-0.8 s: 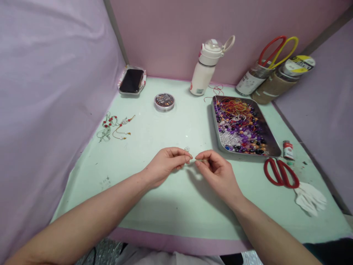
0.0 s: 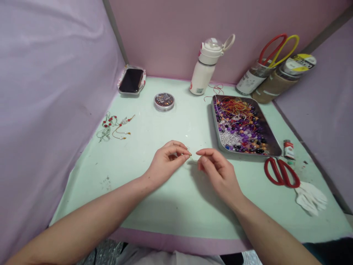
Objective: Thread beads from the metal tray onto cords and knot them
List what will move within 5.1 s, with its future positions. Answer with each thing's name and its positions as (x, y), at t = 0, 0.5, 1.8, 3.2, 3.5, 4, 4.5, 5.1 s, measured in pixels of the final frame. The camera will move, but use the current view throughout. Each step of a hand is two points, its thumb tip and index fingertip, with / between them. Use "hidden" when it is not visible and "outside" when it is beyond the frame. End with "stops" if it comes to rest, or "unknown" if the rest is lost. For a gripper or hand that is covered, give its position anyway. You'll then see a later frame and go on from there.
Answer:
left hand: (189, 157)/(192, 158) (189, 156)/(192, 156) (190, 159)/(191, 158) (189, 157)/(188, 159) (188, 155)/(186, 158) (187, 154)/(184, 157) (190, 161)/(190, 164) (191, 161)/(193, 162)
right hand: (201, 159)/(197, 156) (195, 165)/(193, 167) (207, 155)/(202, 151) (198, 160)/(199, 156) (200, 161)/(200, 166) (194, 167)/(192, 170) (200, 160)/(196, 160) (196, 161)/(194, 168)

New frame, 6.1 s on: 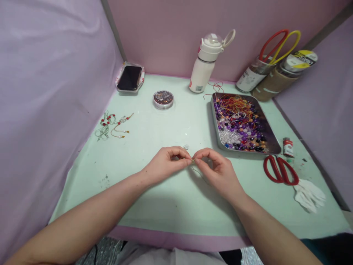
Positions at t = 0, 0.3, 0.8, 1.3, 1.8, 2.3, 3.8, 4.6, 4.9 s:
thin green cord: (192, 162) (194, 164) (196, 171) (193, 160) (189, 163) (189, 162) (190, 160) (201, 158) (197, 165)
left hand: (191, 161)/(191, 163) (192, 163)/(192, 165) (194, 172)/(197, 174) (191, 159)/(191, 160) (192, 160)/(193, 162) (188, 150)/(186, 152) (190, 159)/(194, 161) (195, 165)/(194, 165) (194, 167)/(195, 168)
right hand: (198, 160)/(196, 162) (198, 159)/(197, 161) (201, 155)/(199, 158) (202, 160)/(200, 157) (187, 167)/(181, 166) (179, 192)/(174, 197) (193, 158)/(194, 161) (230, 141)/(233, 145) (208, 149)/(211, 150)

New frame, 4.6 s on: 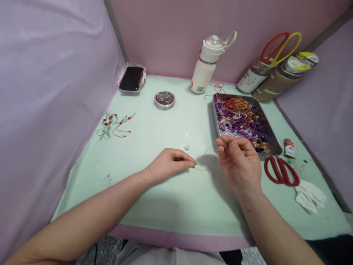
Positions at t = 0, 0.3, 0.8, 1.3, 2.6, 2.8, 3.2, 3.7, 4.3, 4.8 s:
thin green cord: (202, 158) (198, 165) (197, 159) (194, 154) (191, 156) (191, 158) (190, 159) (194, 158) (193, 157) (193, 154)
left hand: (196, 165)/(195, 165) (195, 166)/(196, 168) (193, 158)/(193, 159) (193, 155)/(195, 157) (190, 152)/(191, 152) (189, 152)/(190, 153) (190, 154)/(190, 154) (192, 158)/(193, 160) (190, 156)/(191, 158) (186, 151)/(187, 153)
right hand: (231, 141)/(234, 145) (209, 149)/(212, 150) (208, 152)/(205, 149) (200, 153)/(198, 152) (197, 159)/(196, 163) (198, 157)/(198, 161) (196, 160)/(197, 163) (199, 159)/(196, 153) (200, 158)/(198, 159) (206, 157)/(206, 163)

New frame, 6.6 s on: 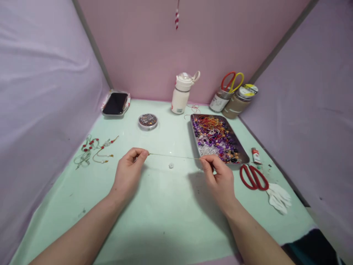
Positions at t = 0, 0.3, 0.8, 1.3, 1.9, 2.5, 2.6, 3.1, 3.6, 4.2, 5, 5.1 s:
thin green cord: (174, 156) (179, 157) (175, 175) (175, 176) (182, 187) (174, 180) stops
left hand: (147, 152)/(147, 157) (151, 154)/(150, 160) (172, 181)/(176, 166) (174, 178)/(174, 179) (180, 190)/(182, 192) (173, 183)/(176, 186) (173, 183)/(175, 185) stops
right hand: (204, 161)/(201, 165) (209, 159)/(206, 165) (178, 183)/(176, 187) (180, 178)/(179, 181) (209, 175)/(205, 174) (223, 133)/(220, 136) (222, 134)/(219, 136) (219, 136)/(217, 138) (222, 136)/(218, 137) (219, 136)/(216, 138) (219, 137)/(216, 138) (221, 135)/(218, 135)

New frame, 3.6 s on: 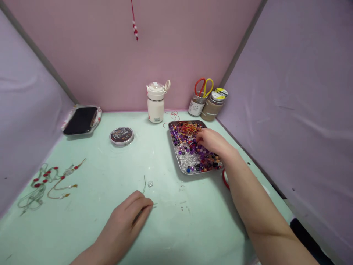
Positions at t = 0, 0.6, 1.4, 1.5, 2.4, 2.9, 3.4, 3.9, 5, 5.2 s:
thin green cord: (151, 202) (151, 201) (150, 202) (150, 202) (142, 189) (144, 190) stops
left hand: (149, 207)/(153, 209) (149, 208)/(152, 210) (149, 207)/(153, 209) (148, 207)/(152, 209) (141, 194)/(143, 197) (142, 196)/(146, 197) (143, 195)/(147, 197) stops
right hand: (201, 142)/(198, 143) (198, 142)/(196, 145) (198, 144)/(196, 145) (200, 142)/(197, 142) (154, 191)/(152, 188) (153, 193)/(153, 190) (152, 194)/(151, 190) (151, 195)/(152, 192) stops

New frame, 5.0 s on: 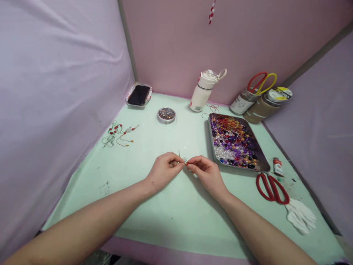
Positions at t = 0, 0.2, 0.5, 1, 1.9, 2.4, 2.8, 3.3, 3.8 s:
thin green cord: (182, 161) (182, 162) (182, 162) (182, 162) (183, 162) (185, 165) (198, 159) (202, 160) (187, 170)
right hand: (189, 165)/(189, 164) (188, 165)/(188, 164) (188, 166)/(188, 165) (188, 165)/(188, 165) (187, 165)/(187, 166) (191, 165)/(190, 168) (218, 154)/(218, 155) (235, 155)/(234, 156) (194, 169)/(190, 167)

